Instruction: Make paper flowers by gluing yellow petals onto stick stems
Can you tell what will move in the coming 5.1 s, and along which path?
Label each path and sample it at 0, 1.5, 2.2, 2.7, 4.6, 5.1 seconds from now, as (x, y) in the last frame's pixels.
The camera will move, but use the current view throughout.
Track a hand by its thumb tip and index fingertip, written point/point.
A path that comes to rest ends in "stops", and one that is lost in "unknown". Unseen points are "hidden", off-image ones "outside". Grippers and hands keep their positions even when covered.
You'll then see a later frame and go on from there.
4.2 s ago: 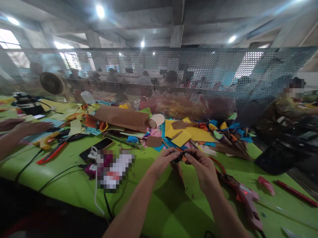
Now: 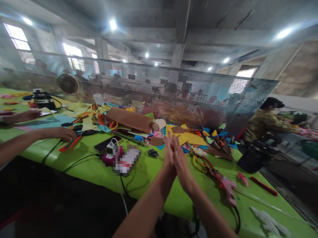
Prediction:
left hand: (172, 141)/(173, 133) (166, 145)/(168, 137) (167, 145)/(172, 137) unknown
right hand: (174, 150)/(174, 135) (157, 156)/(155, 143) (160, 143)/(162, 133) (161, 145)/(163, 135) (168, 133)/(171, 126) (164, 137)/(167, 127)

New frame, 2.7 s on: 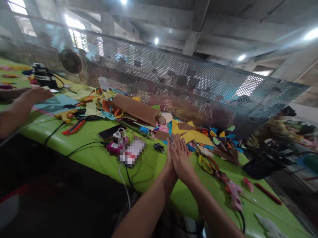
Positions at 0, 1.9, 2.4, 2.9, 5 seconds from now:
right hand: (172, 142)/(174, 131) (180, 129)/(182, 122) (175, 132)/(179, 123) (174, 135)/(177, 124) (176, 142)/(172, 135)

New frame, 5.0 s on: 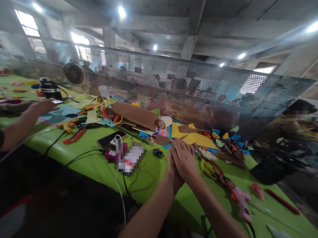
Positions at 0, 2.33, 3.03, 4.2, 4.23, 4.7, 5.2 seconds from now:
right hand: (173, 147)/(170, 139) (188, 148)/(188, 149) (189, 150)/(189, 151) (188, 150)/(188, 151) (188, 150)/(188, 151) (188, 151)/(190, 151) (189, 150)/(191, 152)

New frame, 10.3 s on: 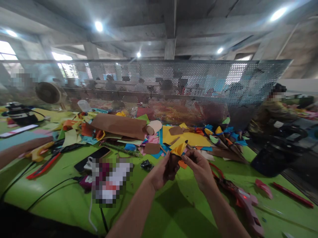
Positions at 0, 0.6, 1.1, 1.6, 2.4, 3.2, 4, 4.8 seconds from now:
brown paper cone flower with yellow petals: (175, 156) (176, 157) (176, 156) (176, 155) (170, 152) (166, 152) (166, 153) (168, 149)
left hand: (171, 150)/(179, 159) (171, 150)/(179, 162) (170, 151)/(180, 165) (170, 150)/(179, 162) (166, 148)/(172, 155) unknown
right hand: (182, 155)/(186, 159) (181, 156)/(185, 160) (180, 157)/(185, 160) (181, 156)/(186, 160) (183, 162)/(182, 162) (170, 170)/(170, 166) (169, 170)/(169, 168) (170, 169)/(169, 165)

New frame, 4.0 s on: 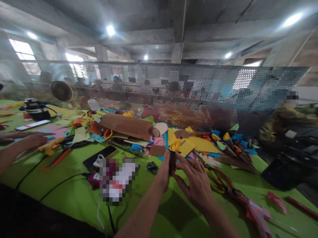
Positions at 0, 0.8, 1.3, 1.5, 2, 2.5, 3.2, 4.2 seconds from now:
left hand: (170, 151)/(178, 157) (180, 157)/(178, 152) (177, 156)/(178, 156) (175, 155)/(178, 156) (175, 154)/(178, 156) (175, 153)/(179, 154) (174, 153)/(179, 154) (171, 150)/(179, 159)

